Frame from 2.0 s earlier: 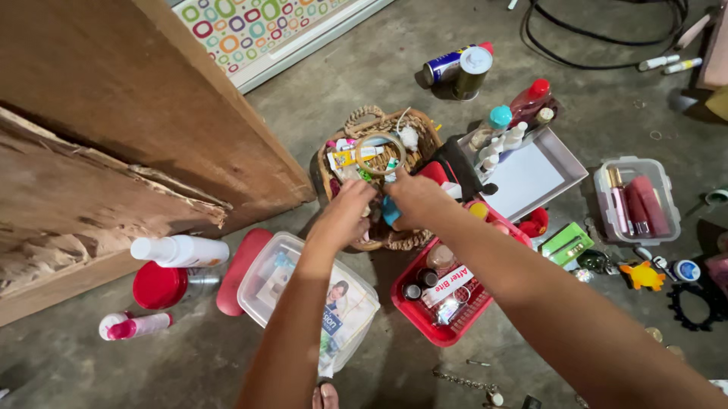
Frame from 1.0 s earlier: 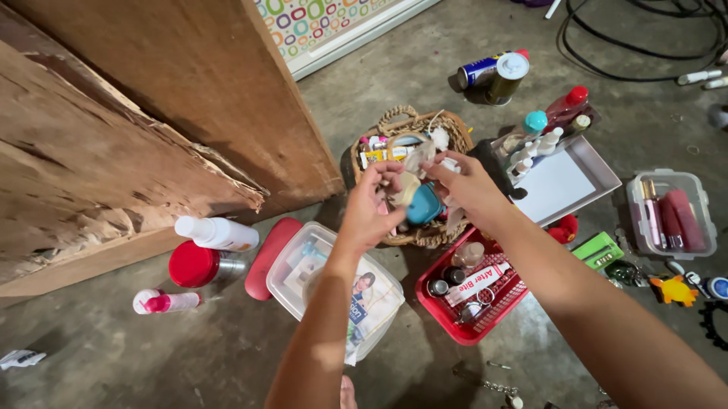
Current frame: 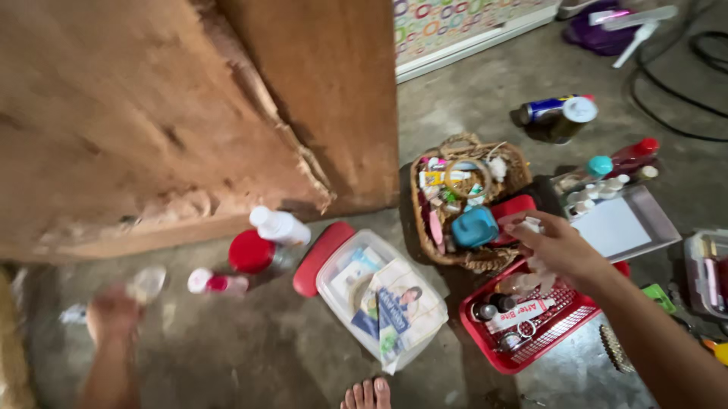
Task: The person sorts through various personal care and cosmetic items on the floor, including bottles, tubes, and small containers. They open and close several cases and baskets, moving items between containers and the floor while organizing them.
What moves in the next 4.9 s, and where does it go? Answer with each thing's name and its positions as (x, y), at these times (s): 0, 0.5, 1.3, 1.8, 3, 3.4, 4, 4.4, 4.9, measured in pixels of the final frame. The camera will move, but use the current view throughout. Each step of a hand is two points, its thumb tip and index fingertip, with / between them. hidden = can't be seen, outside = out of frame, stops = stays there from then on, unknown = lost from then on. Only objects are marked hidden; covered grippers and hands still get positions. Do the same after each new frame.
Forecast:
white wipe: (537, 264) (531, 257) (522, 246) (494, 227) (509, 215) (528, 242) (567, 299) (606, 360) (630, 367)
small clear and cream plastic piece: (146, 284) (158, 323) hidden hidden hidden hidden hidden hidden hidden
pink curved clip: (436, 228) (436, 228) (493, 195) (471, 206) (456, 236) stops
yellow and white ointment tube: (439, 177) (439, 177) (439, 177) (439, 177) (452, 199) (458, 203) (548, 273) (578, 337) (555, 327)
left hand: (131, 278)/(126, 273) (285, 248)/(284, 231) (429, 215)/(438, 205) (434, 220)/(447, 210) (428, 192)/(428, 187) (448, 201)/(440, 201) (525, 298)/(524, 287) (567, 356)/(553, 352) (532, 383)/(517, 334)
right hand: (508, 228)/(499, 227) (460, 228)/(463, 236) (513, 209)/(500, 208) (475, 222)/(474, 206) (485, 216)/(490, 213) (461, 223)/(461, 199) (535, 289)/(527, 290) (581, 345)/(573, 337) (613, 358)/(618, 339)

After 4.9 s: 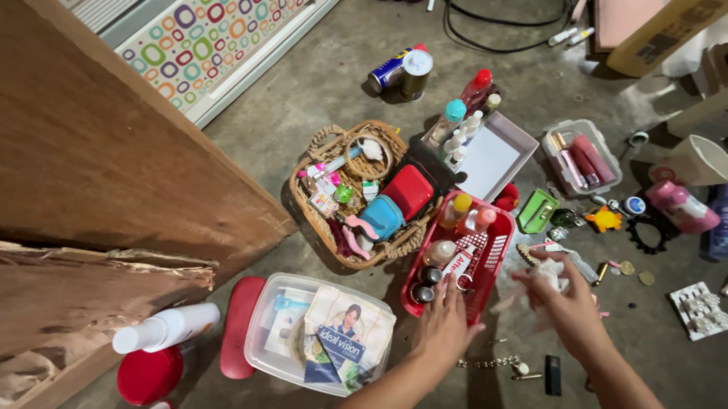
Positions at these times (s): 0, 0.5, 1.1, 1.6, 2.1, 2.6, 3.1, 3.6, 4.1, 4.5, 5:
white wipe: (548, 275) (503, 248) (474, 262) (523, 250) (534, 236) (496, 214) (456, 216) (469, 230) (464, 238) (461, 237) (473, 238)
yellow and white ointment tube: (479, 273) (465, 268) (451, 280) stops
keychain with dark wooden tag and picture charm: (323, 202) (323, 202) (323, 202) (323, 202) (323, 202) (332, 174) (397, 196) (408, 214) (417, 246) (421, 261) (429, 251)
left hand: (483, 327)/(454, 287) (488, 333)/(445, 292) (396, 286)/(402, 290) (318, 187)/(316, 181) (319, 192)/(320, 190) (338, 175)/(327, 174) (391, 173)/(389, 176) (392, 215)/(406, 189) (406, 227)/(412, 223) (412, 234)/(417, 236) (418, 238)/(423, 240)
right hand: (534, 274)/(531, 254) (487, 251)/(496, 245) (461, 266)/(464, 251) (501, 255)/(495, 246) (508, 242)/(495, 236) (467, 220)/(455, 217) (427, 224)/(416, 213) (443, 239)/(431, 225) (434, 245)/(433, 217) (428, 251)/(421, 236) (451, 249)/(436, 247)

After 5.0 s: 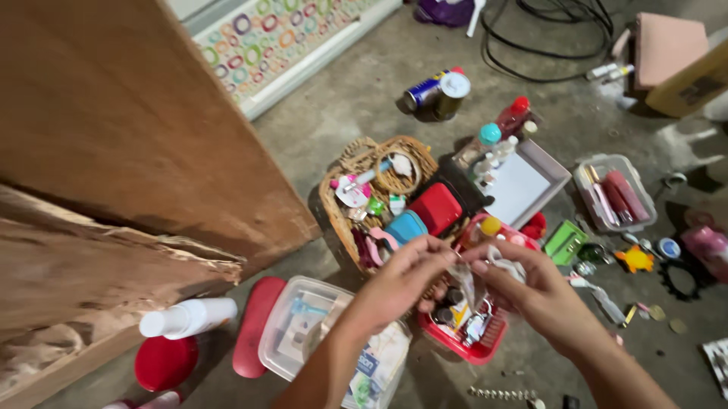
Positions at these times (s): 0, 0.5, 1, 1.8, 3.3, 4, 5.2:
white wipe: (504, 264) (591, 262) (642, 289) (470, 265) (544, 248) (471, 235) outside
keychain with dark wooden tag and picture charm: (462, 273) (529, 251) (593, 280) hidden (532, 363) stops
white and pink packet: (351, 190) (351, 190) (368, 197) (431, 263) hidden hidden hidden
pale blue perfume tube: (371, 174) (371, 174) (371, 174) (371, 174) (371, 174) (430, 223) outside
left hand: (448, 258)/(452, 260) (375, 197)/(364, 189) (373, 209)/(359, 200) (431, 258)/(435, 256) (374, 192)/(367, 187) (426, 174)/(425, 183) outside
right hand: (481, 273)/(465, 269) (569, 247)/(555, 262) (609, 283)/(599, 281) (449, 270)/(451, 255) (520, 255)/(518, 251) (444, 245)/(434, 219) outside

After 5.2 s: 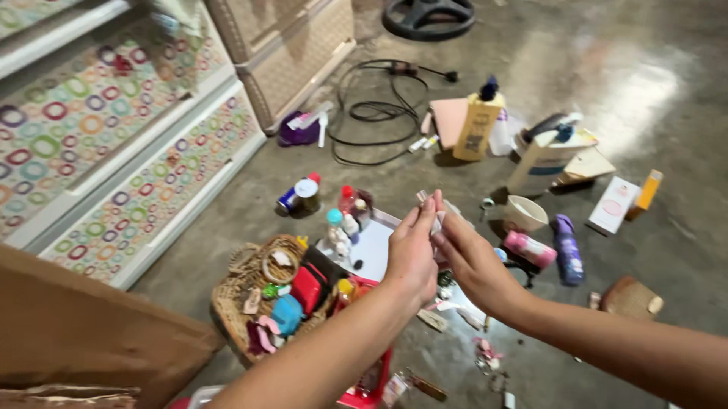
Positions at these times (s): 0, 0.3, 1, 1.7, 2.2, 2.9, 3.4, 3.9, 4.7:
white wipe: (441, 218) (494, 225) (488, 214) (487, 268) (473, 271) (457, 273) hidden hidden hidden
pale blue perfume tube: (430, 216) (479, 217) (462, 216) (451, 259) (439, 255) (426, 249) (439, 236) stops
left hand: (428, 202)/(445, 203) (479, 216)/(489, 207) (477, 222)/(473, 219) (454, 238)/(455, 229) (477, 321)/(456, 303) (426, 266)/(380, 248) (306, 298)/(282, 281) (221, 281)/(226, 272) (222, 290)/(223, 288)
right hand: (437, 236)/(428, 211) (494, 209)/(485, 214) (493, 185)/(463, 198) (469, 232)/(440, 229) (501, 312)/(457, 280) (449, 264)/(438, 258) (443, 228)/(442, 223) (451, 220)/(452, 219) (423, 225)/(423, 232)

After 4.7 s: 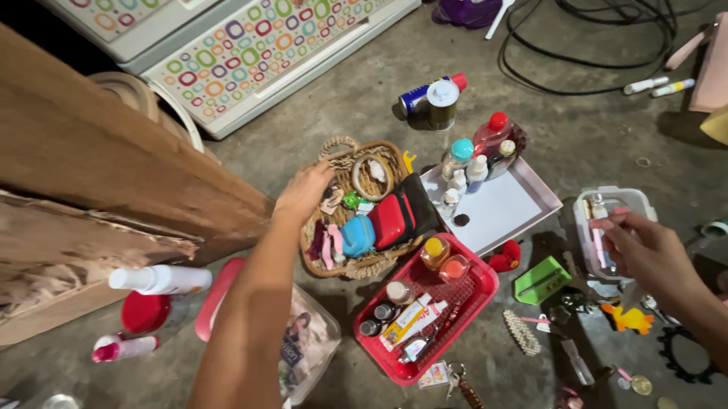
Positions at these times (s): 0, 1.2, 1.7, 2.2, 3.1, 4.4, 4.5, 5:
white wipe: hidden (575, 242) outside outside (645, 278) (618, 302) (626, 297) (634, 299)
keychain with pale wooden tag and keys: (332, 201) (445, 202) (666, 238) (708, 214) (571, 264) (544, 271) (535, 281) (618, 312)
left hand: (328, 182)/(329, 179) (420, 175)/(423, 188) (554, 217)/(558, 226) (666, 259)/(686, 258) (622, 292)/(645, 295) (594, 266)/(615, 231) (602, 278)/(615, 263) (614, 335)/(625, 317)
right hand: (605, 228)/(597, 236) (598, 221)/(580, 177) outside/(726, 239) outside (634, 291)/(606, 310) (603, 315)/(588, 298) (609, 315)/(603, 301) (607, 315)/(588, 302)

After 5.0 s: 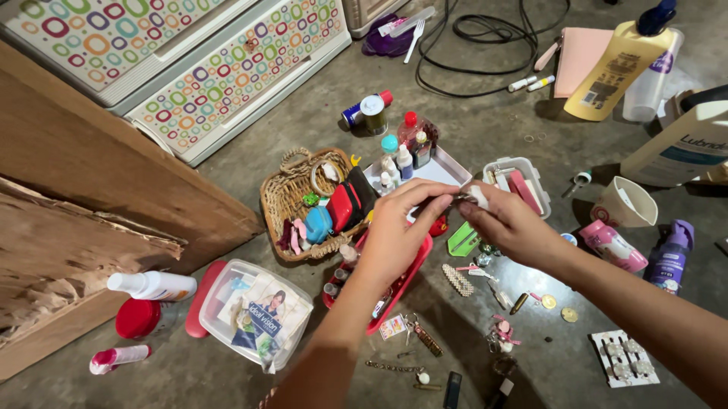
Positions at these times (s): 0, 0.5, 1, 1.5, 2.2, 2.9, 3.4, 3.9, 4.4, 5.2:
white wipe: (477, 197) (478, 195) (480, 196) (499, 181) (500, 199) (480, 180) (431, 143) (434, 204) (457, 237) (481, 265)
keychain with pale wooden tag and keys: (457, 198) (414, 185) (435, 205) (461, 208) (457, 191) (439, 156) (389, 127) (417, 187) (437, 220) (453, 249)
small white crumpled wad: (330, 172) (330, 172) (330, 172) (330, 172) (330, 172) (330, 172) (330, 172) (330, 172) (330, 172) (314, 161)
left hand: (445, 202)/(451, 191) (419, 181)/(408, 180) (444, 198)/(433, 195) (452, 213)/(445, 197) (457, 176)/(460, 137) (430, 151)/(438, 128) (341, 101)/(337, 96) (335, 199)/(335, 181) (306, 183)/(298, 186) (316, 171)/(307, 154)
right hand: (462, 210)/(455, 208) (477, 204)/(451, 182) (454, 202)/(442, 194) (467, 178)/(463, 184) (470, 187)/(458, 186) (435, 173)/(440, 170) (401, 124)/(396, 119) (443, 166)/(434, 168) (459, 200)/(447, 211) (479, 234)/(470, 238)

